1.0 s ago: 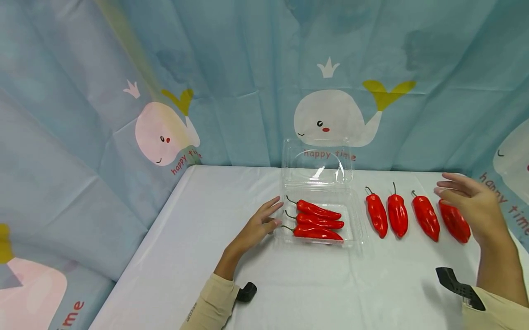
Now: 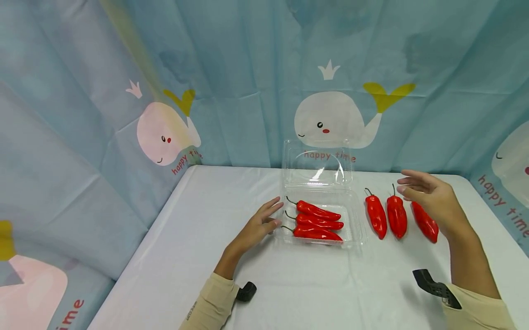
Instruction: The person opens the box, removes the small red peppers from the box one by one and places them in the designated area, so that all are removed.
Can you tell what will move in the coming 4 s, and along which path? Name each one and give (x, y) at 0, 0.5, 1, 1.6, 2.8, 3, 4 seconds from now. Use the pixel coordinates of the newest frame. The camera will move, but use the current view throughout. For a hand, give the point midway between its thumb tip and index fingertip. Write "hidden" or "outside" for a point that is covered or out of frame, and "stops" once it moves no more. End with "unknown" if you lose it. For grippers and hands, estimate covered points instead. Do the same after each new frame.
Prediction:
right hand: (399, 178) (375, 184) (352, 190) (324, 202) (310, 210) stops

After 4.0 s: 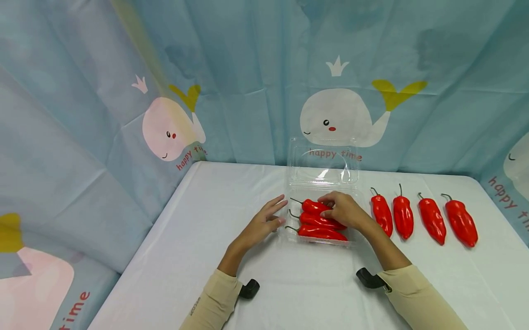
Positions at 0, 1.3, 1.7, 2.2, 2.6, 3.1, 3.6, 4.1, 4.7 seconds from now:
red pepper: (322, 209) (332, 204) (342, 210) (360, 221) (369, 231) (380, 241) (386, 251) (391, 262) (393, 268)
right hand: (316, 210) (329, 198) (341, 202) (359, 211) (369, 219) (379, 229) (387, 240) (392, 248) (394, 256)

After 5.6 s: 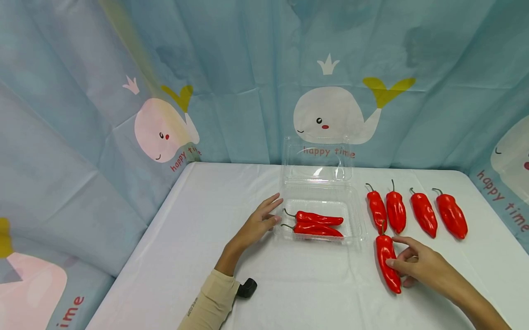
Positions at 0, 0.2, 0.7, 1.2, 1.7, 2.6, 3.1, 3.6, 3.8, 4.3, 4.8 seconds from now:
right hand: (388, 252) (389, 251) (392, 240) (381, 223) (364, 211) (326, 206) (318, 205) (309, 208) (307, 211) stops

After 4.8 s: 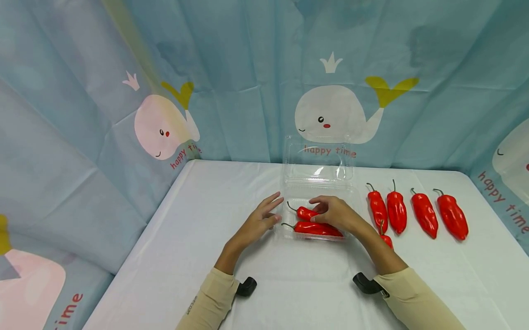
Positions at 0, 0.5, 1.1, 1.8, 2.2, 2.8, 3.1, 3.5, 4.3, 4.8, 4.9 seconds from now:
red pepper: (318, 217) (320, 217) (320, 213) (326, 205) (337, 206) (362, 215) (374, 220) (385, 228) (409, 250) (412, 266) (412, 267)
right hand: (305, 212) (307, 213) (310, 211) (320, 200) (335, 195) (361, 202) (373, 207) (385, 215) (412, 234) (411, 252) (411, 253)

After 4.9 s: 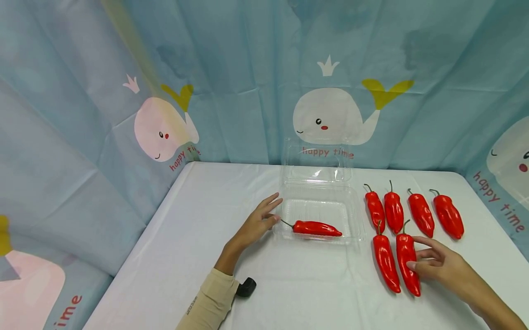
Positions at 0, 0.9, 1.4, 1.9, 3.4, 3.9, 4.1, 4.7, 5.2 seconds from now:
right hand: (408, 253) (412, 260) (412, 253) (409, 229) (342, 212) (325, 215) (321, 216) (310, 220) (307, 223)

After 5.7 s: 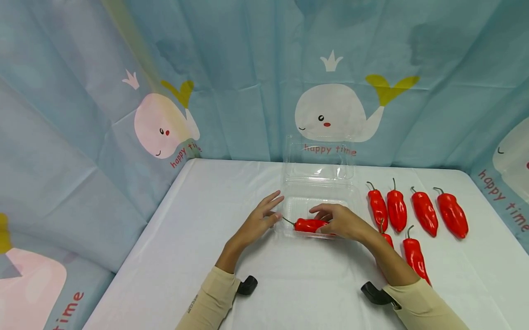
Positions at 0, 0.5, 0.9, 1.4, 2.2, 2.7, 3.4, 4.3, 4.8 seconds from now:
red pepper: (318, 226) (318, 226) (319, 224) (322, 212) (349, 208) (382, 216) (419, 239) (439, 261) (445, 271)
right hand: (309, 224) (309, 226) (311, 224) (318, 210) (348, 201) (382, 210) (422, 231) (444, 258) (449, 271)

